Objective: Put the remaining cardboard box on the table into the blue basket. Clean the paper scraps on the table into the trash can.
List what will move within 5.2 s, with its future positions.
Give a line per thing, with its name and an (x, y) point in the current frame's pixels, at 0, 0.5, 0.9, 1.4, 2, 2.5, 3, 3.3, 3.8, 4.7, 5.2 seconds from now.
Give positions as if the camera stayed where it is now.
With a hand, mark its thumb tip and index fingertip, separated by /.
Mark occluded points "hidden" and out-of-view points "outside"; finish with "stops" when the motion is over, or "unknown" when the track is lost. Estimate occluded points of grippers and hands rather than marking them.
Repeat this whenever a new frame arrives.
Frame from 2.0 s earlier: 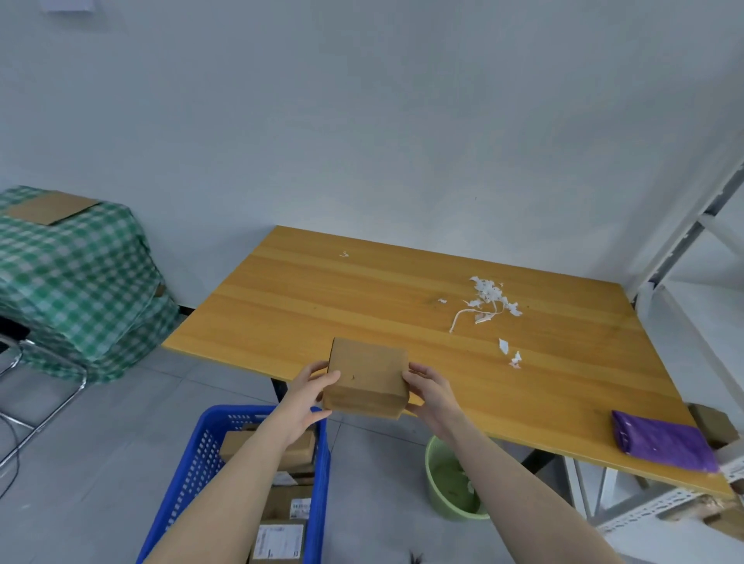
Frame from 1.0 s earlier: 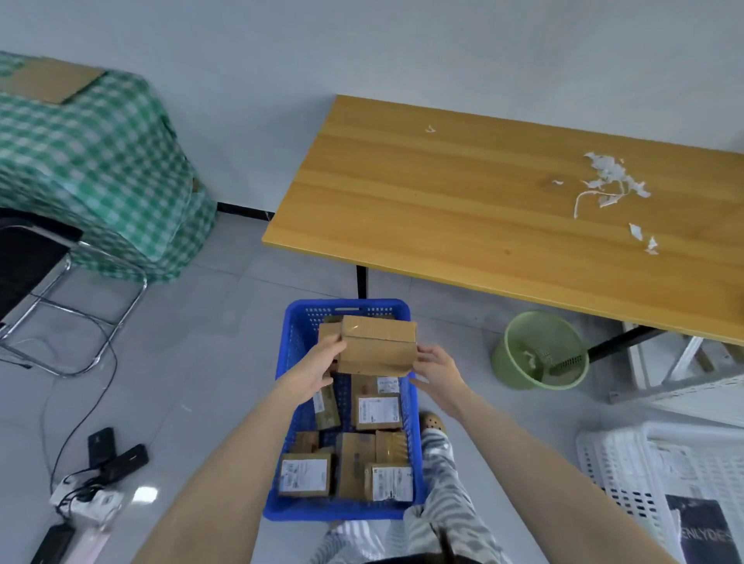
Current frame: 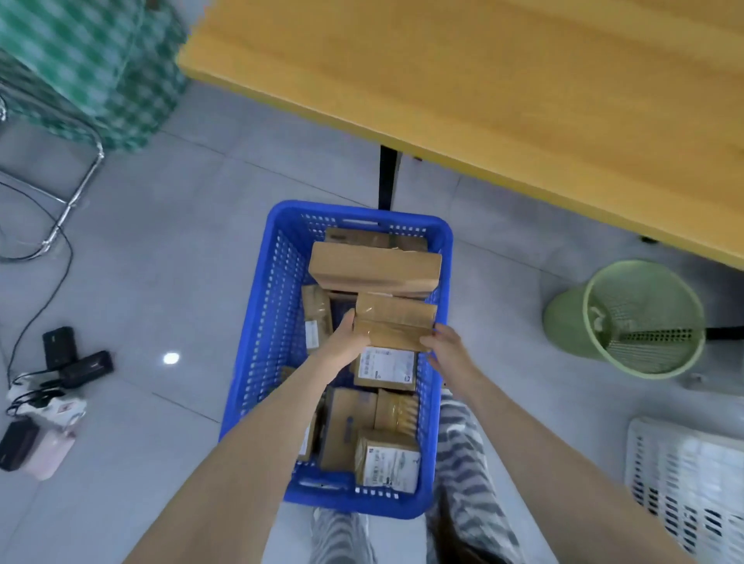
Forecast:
green mesh trash can: (628, 319) (628, 319) (628, 319) (628, 319) (628, 319) (628, 319) (628, 319) (628, 319) (627, 342) outside outside
left hand: (373, 336)/(361, 311) (374, 342)/(367, 318) (388, 347)/(379, 327) (384, 349)/(384, 336) (429, 359)/(424, 326) (635, 392)/(625, 366) (627, 370)/(629, 346) (609, 370)/(609, 346) (607, 378)/(601, 354) outside outside
right hand: (420, 341)/(423, 326) (405, 336)/(419, 322) (398, 349)/(413, 328) (403, 352)/(412, 333) (467, 382)/(480, 362) (679, 430)/(678, 413) (648, 386)/(652, 373) (627, 378)/(625, 367) (638, 381)/(635, 376) outside unknown

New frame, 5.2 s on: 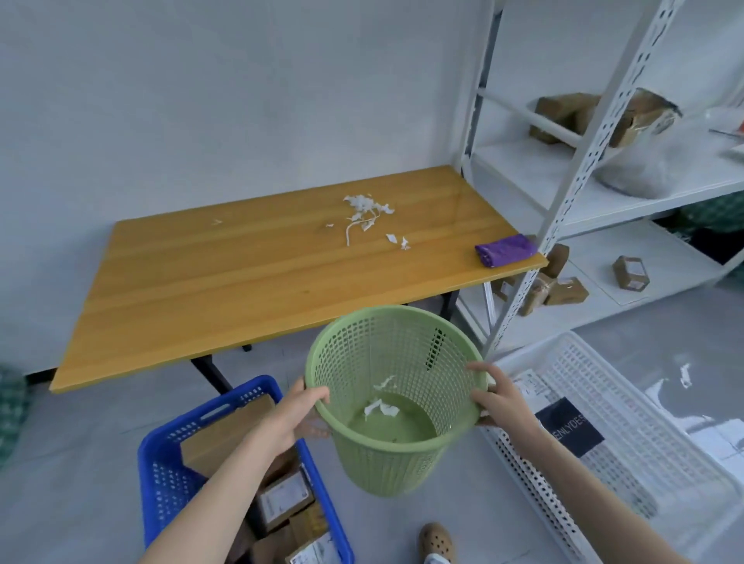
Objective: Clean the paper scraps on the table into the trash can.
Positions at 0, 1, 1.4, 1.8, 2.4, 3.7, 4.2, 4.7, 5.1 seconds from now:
green mesh trash can: (394, 395) (285, 248) (252, 235) (250, 244) (252, 246) (277, 235) (285, 234) stops
long white paper strip: (352, 223) (352, 223) (352, 223) (352, 223) (352, 223) (318, 129) (221, 49) (254, 149) (267, 189)
left hand: (329, 401)/(332, 378) (234, 227)/(237, 218) (190, 214)/(193, 209) (198, 193)/(191, 182) (196, 201)/(192, 185) (203, 195)/(203, 184) stops
right hand: (474, 395)/(462, 368) (365, 210)/(361, 192) (393, 215)/(392, 213) (449, 224)/(455, 221) (362, 236)/(340, 233) (328, 69)/(328, 69) outside (269, 109)/(260, 116) (283, 157)/(264, 162)

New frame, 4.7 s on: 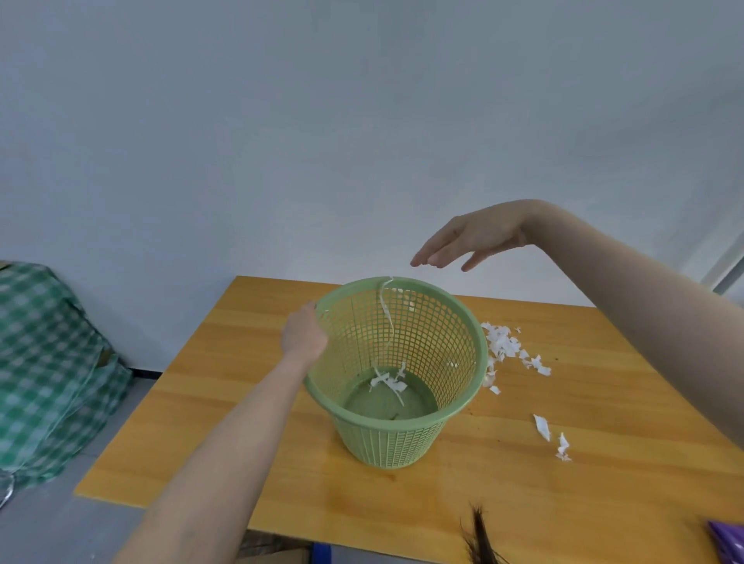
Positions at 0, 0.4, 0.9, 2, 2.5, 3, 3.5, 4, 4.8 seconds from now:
green mesh trash can: (394, 370) (395, 369) (393, 368) (398, 356) (405, 357) stops
long white paper strip: (387, 314) (388, 336) (371, 384) (442, 382) stops
flat white paper scrap: (542, 427) (542, 427) (542, 427) (542, 427) (531, 306) (541, 373) (550, 432) (517, 307) hidden
left hand: (313, 329)/(321, 309) (313, 328)/(320, 307) (311, 330)/(321, 310) (334, 320)/(335, 294) (339, 325)/(342, 304) stops
right hand: (429, 265)/(412, 268) (425, 302)/(396, 297) (390, 351)/(391, 355) (562, 437)/(533, 429) (540, 337)/(524, 311) (500, 344)/(481, 322) (571, 469)/(549, 432) (523, 347)/(519, 314) (560, 459)/(558, 446)

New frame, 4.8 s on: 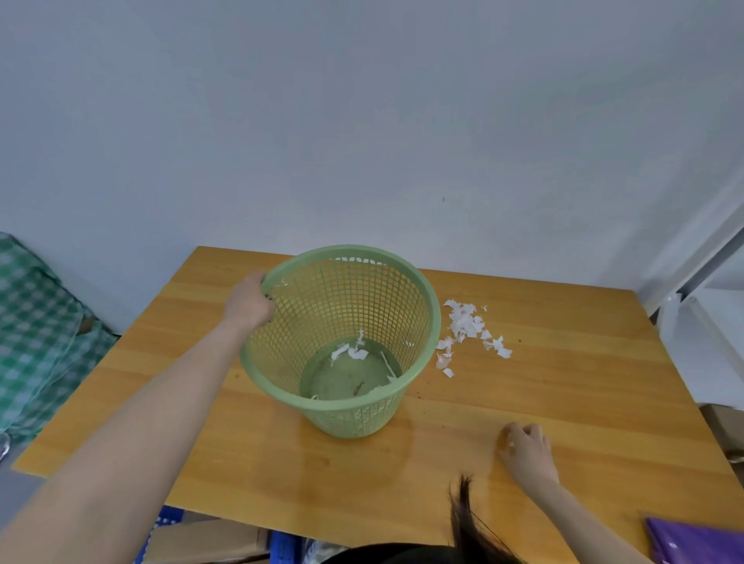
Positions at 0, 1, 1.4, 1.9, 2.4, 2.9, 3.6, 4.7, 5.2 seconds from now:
small white paper scrap: (444, 362) (444, 362) (444, 362) (421, 334) (385, 292) (359, 378) stops
right hand: (503, 447)/(505, 433) (424, 300)/(404, 296) (457, 378)/(446, 360) (452, 386)/(441, 358) (405, 307)/(383, 295) (460, 403)/(449, 375) (466, 391)/(450, 368) (455, 367)/(439, 346) (452, 362)/(439, 347)

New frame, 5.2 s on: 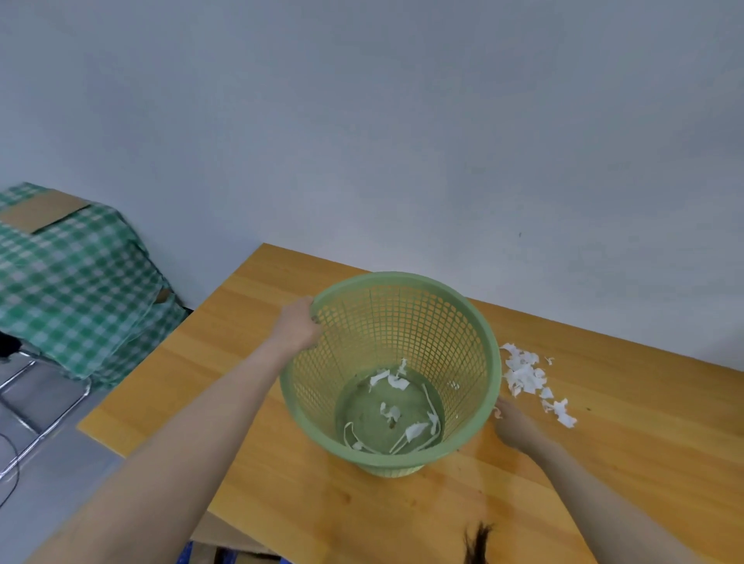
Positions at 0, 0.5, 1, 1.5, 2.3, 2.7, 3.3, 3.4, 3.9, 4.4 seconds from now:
torn white paper scrap: (563, 413) hidden hidden hidden (559, 409) (547, 415) (466, 328) (429, 357) stops
left hand: (309, 326)/(320, 313) (311, 325)/(320, 313) (311, 327)/(320, 315) (311, 326)/(320, 313) (329, 327)/(332, 313) (324, 328)/(331, 315) (323, 327)/(333, 317) (323, 326)/(333, 316) (327, 329)/(336, 316) (329, 326)/(336, 314)
right hand: (502, 419)/(489, 396) (539, 351)/(522, 341) (458, 361)/(440, 339) (498, 341)/(480, 320) (565, 444)/(561, 415) (563, 449)/(556, 427) (510, 355)/(476, 333) (501, 357)/(470, 334) (506, 476)/(484, 431) (528, 428)/(532, 394)

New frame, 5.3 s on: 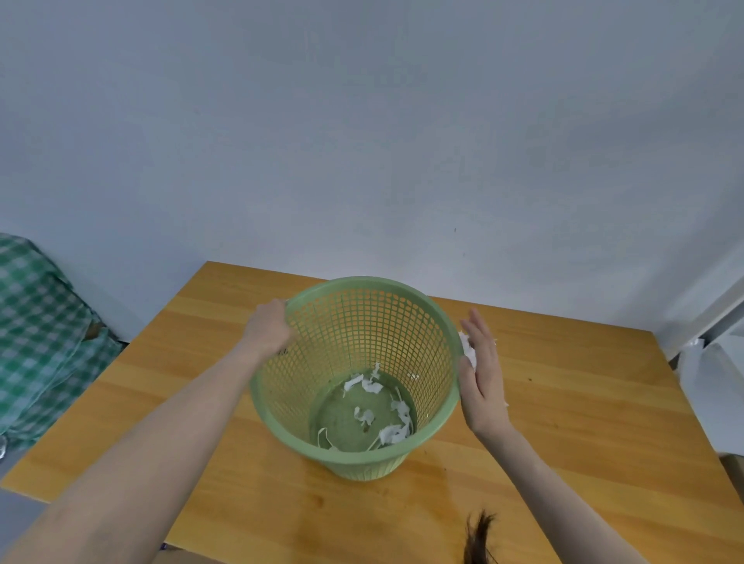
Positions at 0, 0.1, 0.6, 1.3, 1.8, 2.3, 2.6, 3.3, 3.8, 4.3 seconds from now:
green mesh trash can: (358, 377) (359, 376) (353, 326) stops
left hand: (285, 330)/(295, 320) (285, 329)/(296, 321) (288, 297)/(284, 292) (278, 294)/(281, 286) stops
right hand: (461, 350)/(451, 320) (471, 351)/(473, 322) (485, 409)/(479, 383) (430, 396)/(416, 364) (417, 287)/(395, 278) (490, 392)/(486, 375) (491, 415)/(502, 389) (425, 317)/(417, 290) (463, 384)/(459, 363) (479, 353)/(477, 337)

